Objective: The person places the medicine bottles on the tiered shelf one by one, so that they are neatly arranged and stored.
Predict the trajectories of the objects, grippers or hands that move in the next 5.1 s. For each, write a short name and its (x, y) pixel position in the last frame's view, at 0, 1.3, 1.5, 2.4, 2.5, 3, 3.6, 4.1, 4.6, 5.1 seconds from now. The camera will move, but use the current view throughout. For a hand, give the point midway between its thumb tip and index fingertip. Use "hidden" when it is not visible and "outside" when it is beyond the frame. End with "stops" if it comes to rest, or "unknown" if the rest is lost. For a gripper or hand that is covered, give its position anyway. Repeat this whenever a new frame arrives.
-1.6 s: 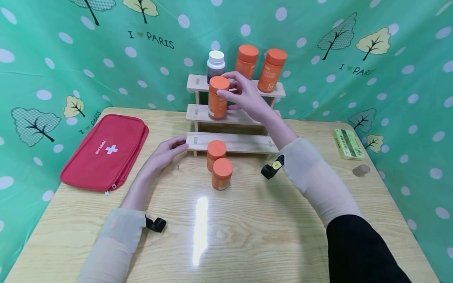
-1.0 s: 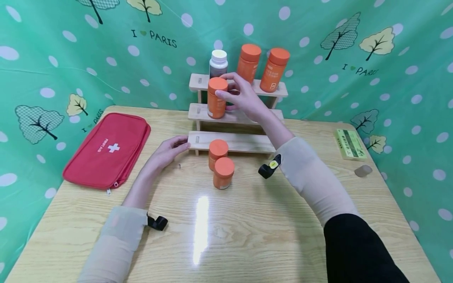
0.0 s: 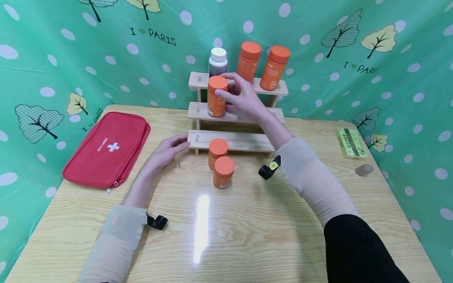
orange medicine bottle: (223, 172) (223, 172) (223, 172) (223, 172) (223, 172) (223, 173) (226, 172) (234, 161) (244, 149) (250, 129)
right hand: (214, 84) (244, 124) (243, 136) (224, 165) (222, 167) (220, 169) (223, 166) (233, 154) (244, 141) (251, 119)

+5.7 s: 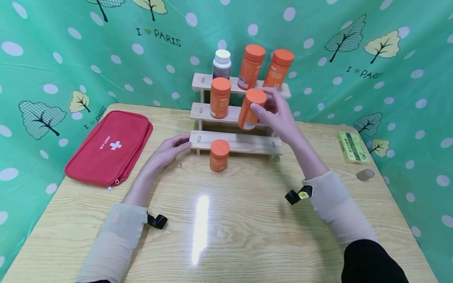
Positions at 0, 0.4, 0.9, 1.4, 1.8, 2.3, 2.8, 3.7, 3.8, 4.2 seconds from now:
orange medicine bottle: (251, 109) (248, 100) stops
right hand: (251, 97) (247, 87) (247, 86) (245, 87) (245, 87) (246, 88) (260, 95) (247, 124) (241, 128) (232, 136)

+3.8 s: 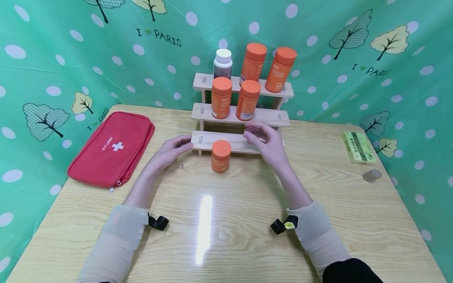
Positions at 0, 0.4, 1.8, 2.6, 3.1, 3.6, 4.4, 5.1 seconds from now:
orange medicine bottle: (221, 156) (221, 156) (221, 157) (222, 157) (226, 153) (240, 153) (267, 125) (275, 107)
right hand: (243, 128) (234, 136) (217, 150) (219, 150) (225, 145) (240, 144) (269, 114) (276, 93)

